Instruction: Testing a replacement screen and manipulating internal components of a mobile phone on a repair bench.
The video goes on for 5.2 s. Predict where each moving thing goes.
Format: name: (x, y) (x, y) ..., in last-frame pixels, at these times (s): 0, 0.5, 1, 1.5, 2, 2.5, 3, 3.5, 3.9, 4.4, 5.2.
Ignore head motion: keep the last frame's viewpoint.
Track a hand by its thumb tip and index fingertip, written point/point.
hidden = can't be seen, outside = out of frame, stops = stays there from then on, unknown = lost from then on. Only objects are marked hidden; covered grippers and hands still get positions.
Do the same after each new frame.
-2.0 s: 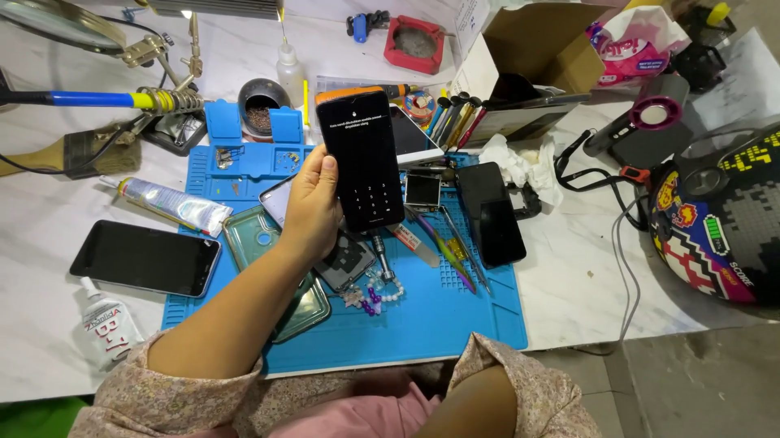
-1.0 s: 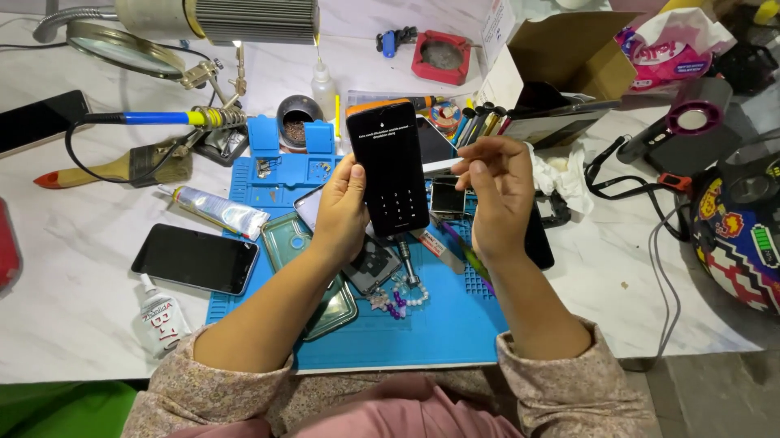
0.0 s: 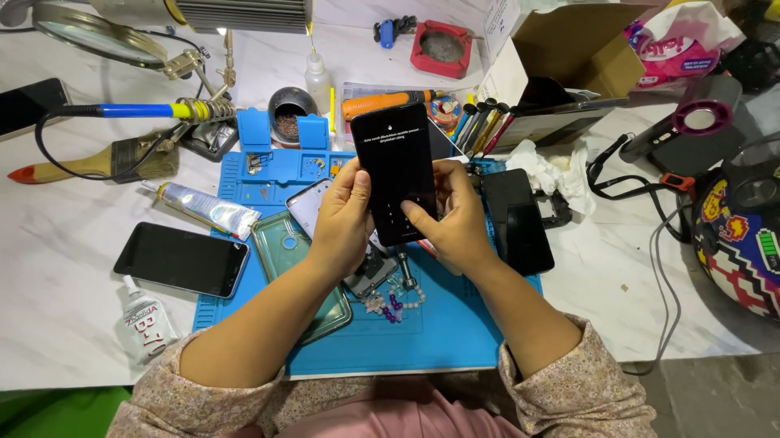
black smartphone with exposed back: (396, 174) (396, 173) (392, 172) (387, 169) (386, 172) (371, 226) (396, 183) (343, 162) (359, 168) (398, 219) (399, 230)
flat metal pry tool with red label: (430, 248) (430, 248) (430, 248) (430, 248) hidden hidden hidden (409, 216) (414, 219) (475, 185) (462, 173)
left hand: (363, 168)/(379, 146) (362, 168)/(379, 145) (358, 167)/(375, 145) (353, 165)/(370, 141) (352, 166)/(370, 145) (374, 179)/(398, 195) (358, 173)/(384, 154) (329, 156)/(327, 138) (352, 171)/(348, 148) (395, 199)/(397, 183) (387, 190)/(397, 193)
right hand: (403, 200)/(424, 170) (400, 201)/(425, 172) (401, 204)/(423, 174) (397, 212)/(418, 174) (430, 182)/(404, 179) (398, 255)/(383, 225) (406, 205)/(398, 181) (419, 241)/(423, 234) (432, 234)/(431, 232) (492, 169)/(492, 159) (480, 164)/(488, 155)

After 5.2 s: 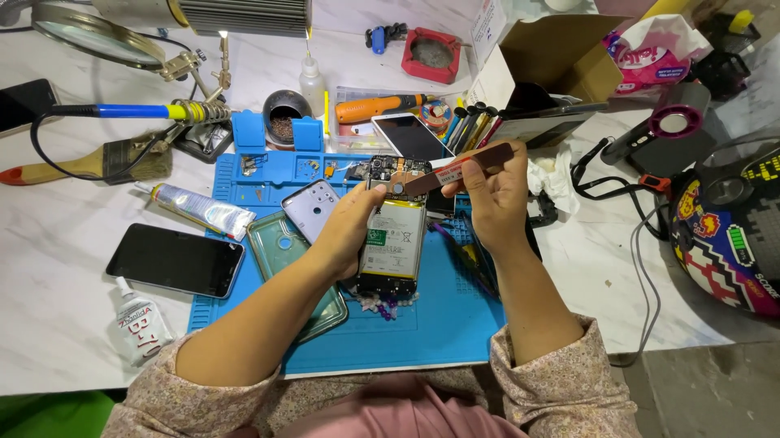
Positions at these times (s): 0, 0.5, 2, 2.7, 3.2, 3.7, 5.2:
flat metal pry tool with red label: (456, 170) (455, 169) (473, 158) (455, 168) (443, 176) (444, 171) (453, 172)
left hand: (383, 189)/(392, 191) (377, 191)/(392, 186) (403, 208)/(386, 201) (394, 222)/(390, 192) (399, 228)/(393, 185) stops
right hand: (473, 162)/(480, 153) (474, 155)/(481, 145) (493, 148)/(500, 141) (475, 159)/(485, 149) (458, 173)/(469, 161) (458, 163)/(465, 154) (471, 162)/(476, 150)

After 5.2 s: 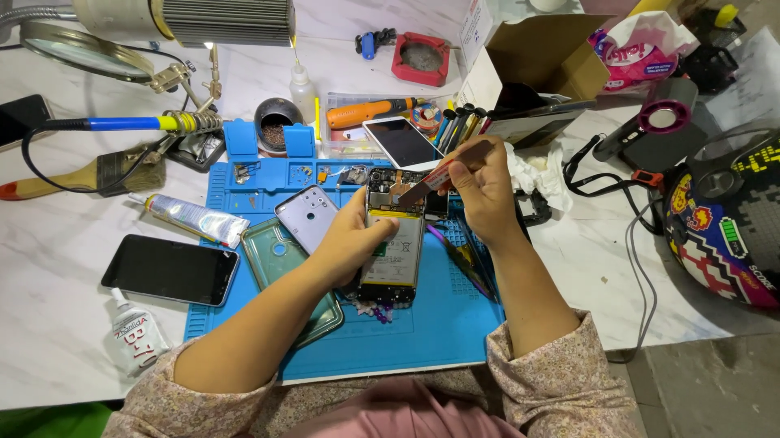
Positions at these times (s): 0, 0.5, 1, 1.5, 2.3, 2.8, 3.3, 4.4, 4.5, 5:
flat metal pry tool with red label: (442, 174) (437, 173) (436, 173) (435, 173) (437, 173) (439, 173) (482, 172) (431, 259) (430, 265) (428, 269)
left hand: (393, 230)/(390, 191) (396, 221)/(390, 187) (397, 220)/(391, 189) (396, 221)/(392, 191) (396, 221)/(392, 191) (397, 222)/(392, 192) (396, 224)/(392, 195) (389, 209)/(384, 186) stops
right hand: (459, 163)/(463, 151) (454, 162)/(459, 151) (452, 164)/(456, 151) (452, 163)/(457, 151) (453, 164)/(459, 151) (454, 163)/(460, 151) (495, 149)/(497, 143) (420, 240)/(429, 234) (418, 246)/(435, 244) (419, 201)/(415, 169)

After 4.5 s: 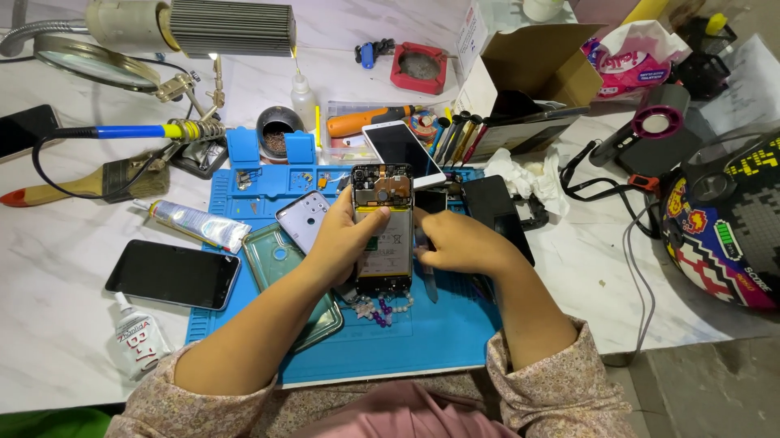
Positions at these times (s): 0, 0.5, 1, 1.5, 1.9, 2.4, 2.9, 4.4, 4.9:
left hand: (387, 214)/(381, 191) (389, 214)/(383, 192) (390, 221)/(385, 194) (392, 221)/(390, 197) (379, 217)/(387, 193) (379, 224)/(386, 192) (380, 228)/(388, 193) (379, 237)/(389, 190) (380, 236)/(388, 190)
right hand: (416, 249)/(432, 247) (417, 205)/(412, 174) (401, 206)/(399, 185) (398, 208)/(402, 190) stops

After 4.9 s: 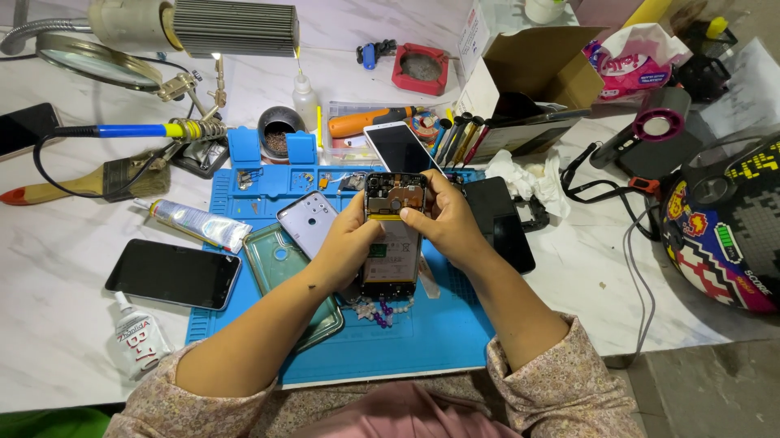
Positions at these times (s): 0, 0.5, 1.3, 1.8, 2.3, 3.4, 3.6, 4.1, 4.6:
left hand: (382, 235)/(390, 189) (382, 235)/(390, 189) (386, 226)/(391, 189) (391, 223)/(391, 188) (391, 223)/(391, 188) (395, 223)/(393, 192) (396, 221)/(395, 195) (391, 223)/(390, 204) (393, 224)/(393, 205)

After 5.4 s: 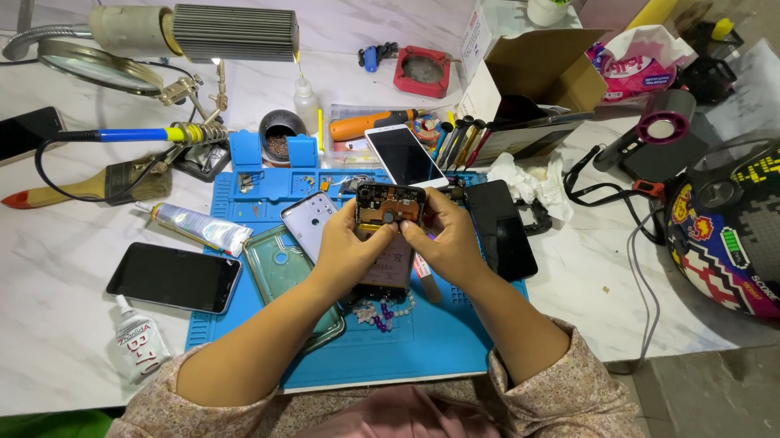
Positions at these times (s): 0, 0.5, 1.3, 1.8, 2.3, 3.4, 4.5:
black smartphone with exposed back: (385, 242) (386, 244) (391, 241) (387, 241) (381, 233) (438, 192) (381, 215)
left hand: (395, 226)/(390, 211) (396, 227)/(390, 211) (378, 224)/(387, 201) (374, 222)/(383, 205) (362, 207)/(369, 187) (420, 273)/(443, 236) (366, 197)/(374, 186)
right hand: (404, 223)/(400, 212) (403, 223)/(400, 211) (401, 223)/(398, 205) (404, 209)/(420, 164) (378, 243)/(404, 179) (455, 198)/(412, 183) (379, 225)/(392, 205)

